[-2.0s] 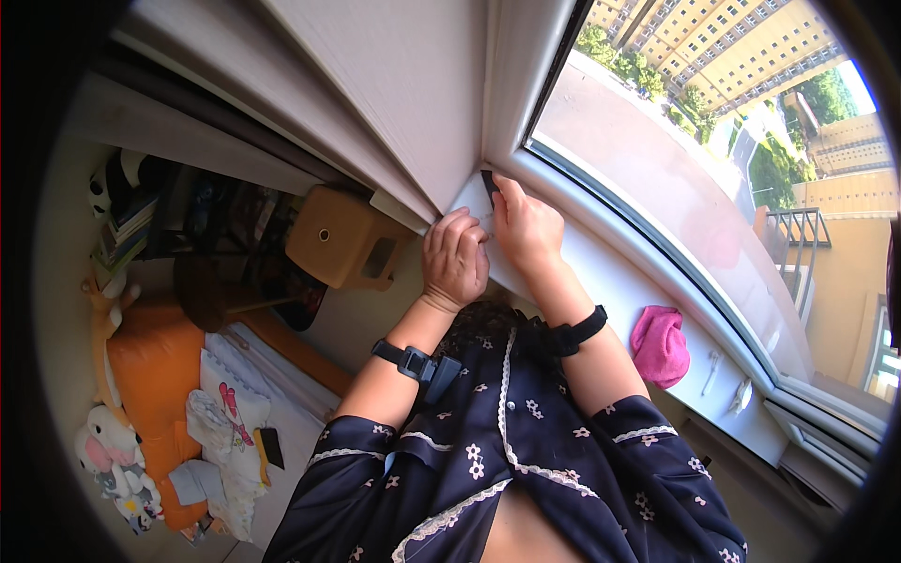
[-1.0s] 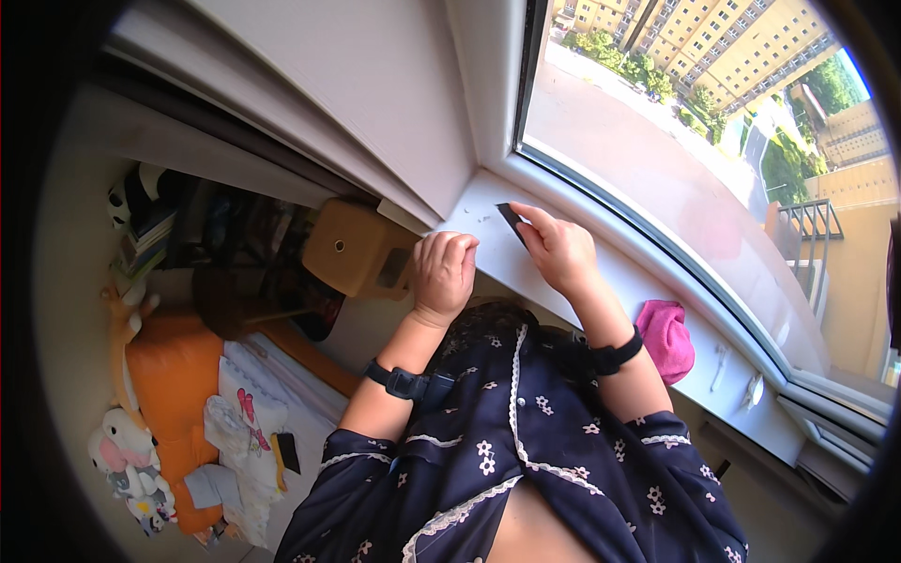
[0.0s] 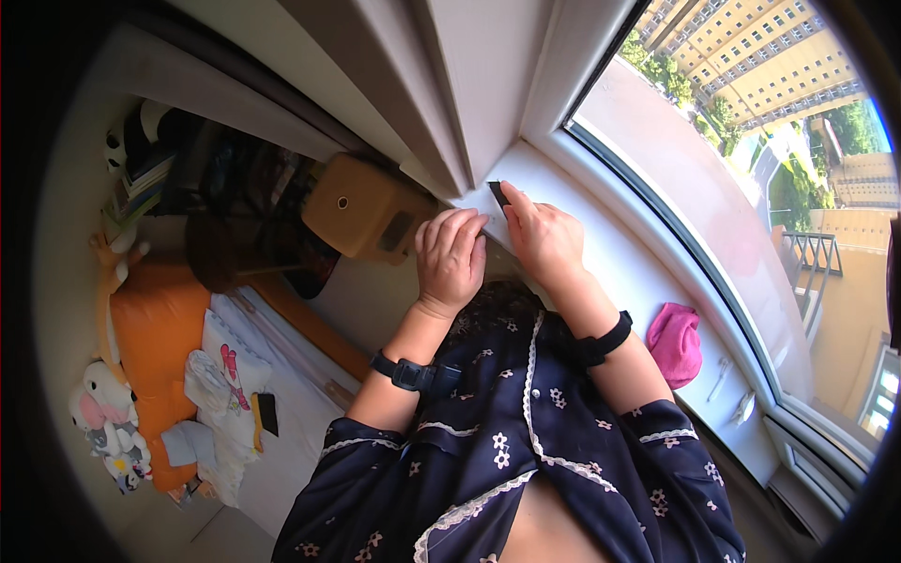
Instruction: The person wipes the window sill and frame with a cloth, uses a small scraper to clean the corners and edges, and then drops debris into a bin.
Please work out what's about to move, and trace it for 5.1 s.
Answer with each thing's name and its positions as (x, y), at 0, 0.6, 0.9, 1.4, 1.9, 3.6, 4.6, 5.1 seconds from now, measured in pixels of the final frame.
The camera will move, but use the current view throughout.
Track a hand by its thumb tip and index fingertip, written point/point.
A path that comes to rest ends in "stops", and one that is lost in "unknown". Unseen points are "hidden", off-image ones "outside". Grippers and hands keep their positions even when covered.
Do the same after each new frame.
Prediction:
small black scraper: (498, 196) (494, 199) (492, 202) (497, 200) (499, 195) (489, 201) (593, 239) (617, 245)
left hand: (480, 238)/(482, 218) (468, 240)/(482, 212) (465, 238)/(480, 212) (465, 239)/(482, 211) (466, 240)/(482, 212) (467, 239)/(471, 226) (564, 246)/(548, 196) (546, 231)/(551, 213)
right hand: (512, 212)/(507, 190) (512, 210)/(505, 192) (512, 212)/(501, 193) (515, 210)/(508, 189) (514, 207)/(510, 188) (506, 215)/(498, 195) (599, 252)/(602, 234) (621, 259)/(627, 240)

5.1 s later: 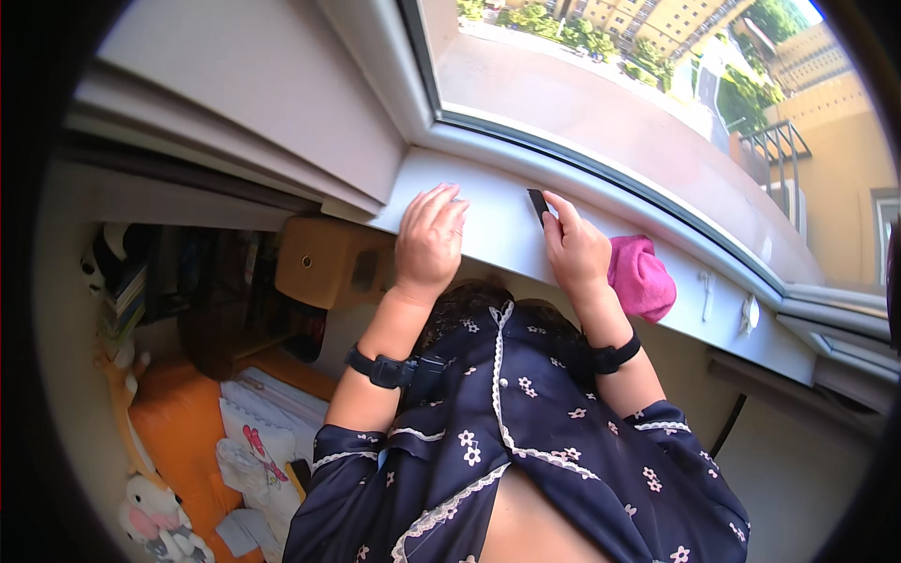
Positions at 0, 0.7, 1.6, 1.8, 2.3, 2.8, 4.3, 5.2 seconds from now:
small black scraper: (539, 205) (542, 230) (546, 212) (628, 251) (552, 220) (645, 248) (641, 242) (697, 291)
pink cloth: (641, 277) (641, 277) (531, 223) (610, 264) (534, 231) (628, 264) (615, 252) (622, 256)
left hand: (465, 218)/(462, 200) (490, 222)/(486, 217) (470, 211)/(478, 191) (453, 207)/(455, 194) (463, 199)/(450, 199) (463, 194)/(454, 190) (463, 187)/(442, 192) (448, 212)/(452, 191)
right hand: (549, 217)/(547, 197) (542, 240)/(559, 243) (550, 218)/(556, 214) (631, 258)/(631, 251) (551, 226)/(555, 215) (649, 255)/(649, 259) (650, 248)/(646, 248) (705, 297)/(703, 306)

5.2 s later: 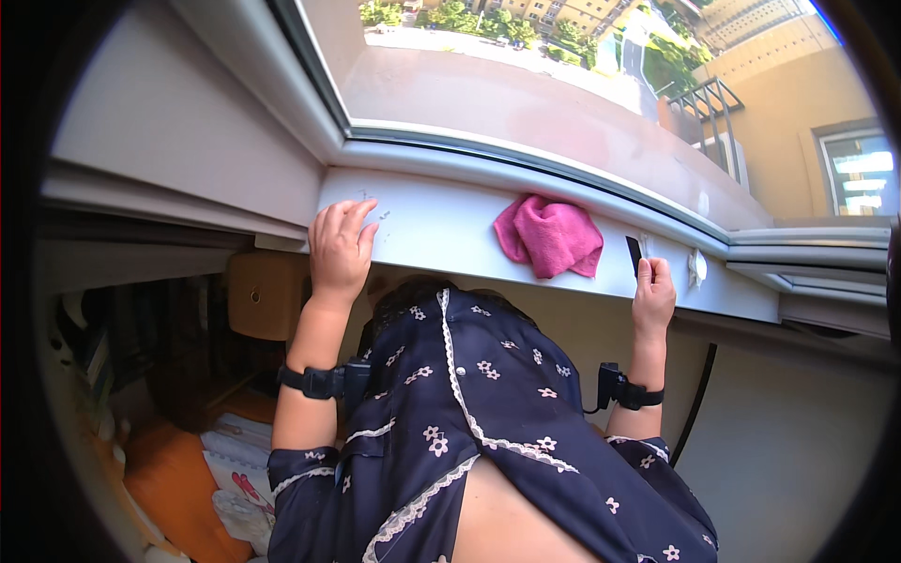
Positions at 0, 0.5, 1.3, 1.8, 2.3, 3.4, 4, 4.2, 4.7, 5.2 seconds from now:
small black scraper: (635, 255) (618, 243) (621, 253) stops
pink cloth: (550, 236) (550, 236) (550, 236) (550, 236) (550, 236) (533, 233) (385, 229) (364, 205) (354, 216) (292, 254)
left hand: (372, 225)/(372, 205) (366, 207)/(372, 196) (317, 267)/(331, 264) (371, 242)/(415, 248) (371, 246)/(408, 246) (392, 260)/(420, 262) (369, 259)/(394, 252) (345, 252)/(371, 240) (334, 246)/(353, 229) (305, 244)/(327, 228)
right hand: (644, 260)/(645, 268) (613, 239)/(630, 233) (374, 193)/(370, 174) (359, 249)/(351, 260) (344, 261)/(341, 278) (538, 243)/(545, 210) (406, 232)/(374, 215) (353, 214)/(333, 194) (352, 227)/(331, 210) (290, 282)/(266, 265)

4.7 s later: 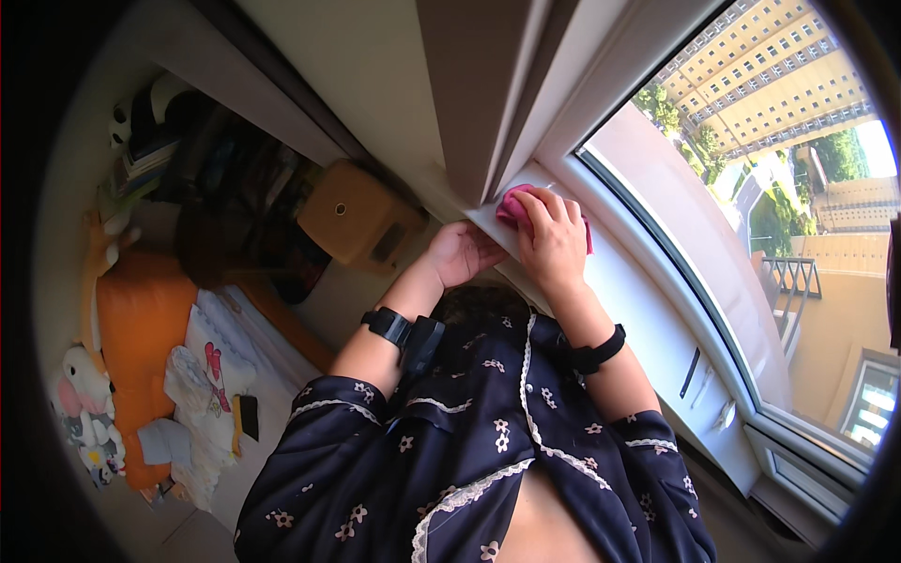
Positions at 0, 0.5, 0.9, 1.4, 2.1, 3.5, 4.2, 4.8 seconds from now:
pink cloth: (535, 215) (462, 208) (471, 231) (429, 201) (527, 246) (560, 203) (598, 192) (594, 231)
left hand: (478, 220)/(502, 218) (459, 202)/(487, 203) (418, 202)/(441, 204) (419, 196)/(435, 202) (386, 183)/(389, 189) (490, 222)/(506, 237) (422, 209)/(427, 217) (439, 211)/(440, 220)
right hand: (525, 222)/(519, 196) (443, 230)/(432, 200) (435, 227)/(439, 191) (389, 204)/(389, 180) (545, 265)/(539, 232) (532, 190)/(536, 174) (573, 169)/(577, 156) (566, 204)/(566, 195)

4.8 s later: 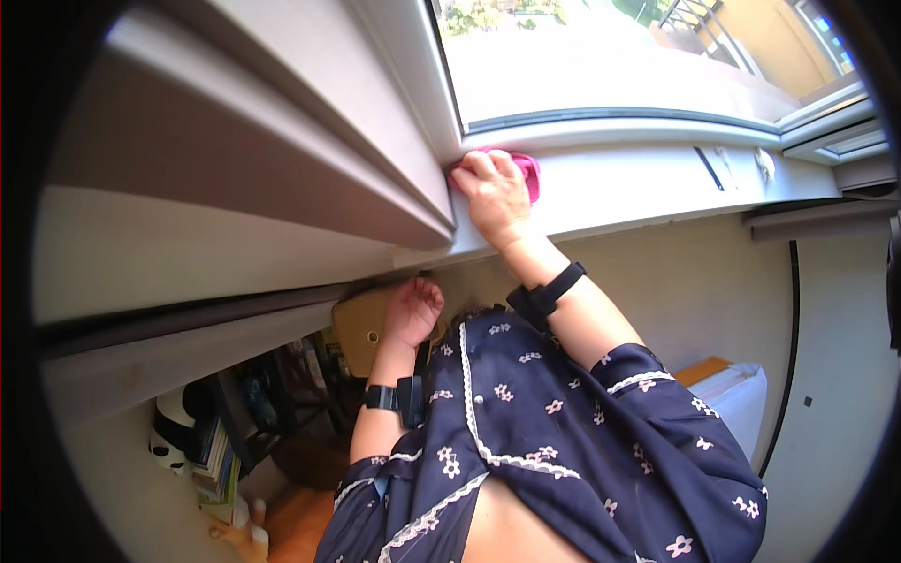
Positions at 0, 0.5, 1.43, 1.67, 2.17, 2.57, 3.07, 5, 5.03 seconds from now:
pink cloth: (507, 175) (510, 181) (527, 197) (502, 187) (542, 182) (519, 190) (515, 187) (573, 197) (573, 197)
left hand: (411, 282)/(417, 288) (417, 284)/(422, 292) (425, 270)/(430, 277) (421, 275)/(426, 281) (411, 277)/(418, 282) (422, 261)/(434, 264) (423, 263)/(436, 266) (686, 238)/(694, 246) (697, 238)/(705, 247)
right hand: (469, 183)/(461, 177) (462, 184)/(460, 180) (473, 191)/(475, 186) (447, 194)/(447, 188) (505, 177)/(508, 175) (480, 185)/(474, 180) (478, 192)/(476, 185) (739, 393)/(735, 390) (735, 398)/(731, 395)

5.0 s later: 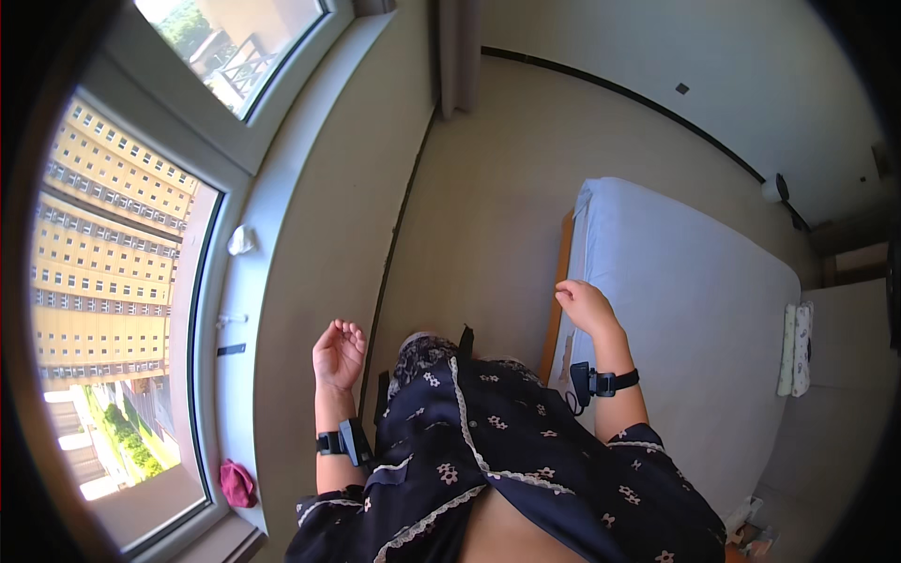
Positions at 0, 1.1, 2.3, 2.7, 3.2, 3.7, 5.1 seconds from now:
left hand: (331, 325)/(335, 326) (540, 42)/(544, 41) (744, 83)/(746, 83) (760, 99)/(762, 99) (795, 133)/(795, 134) (808, 158)/(810, 162) (798, 174)/(794, 174)
right hand: (558, 294)/(558, 291) (656, 193)/(655, 202) (728, 188)/(726, 189) (785, 172)/(783, 175) (778, 207)/(778, 208) (794, 223)/(793, 223) (810, 192)/(808, 194)

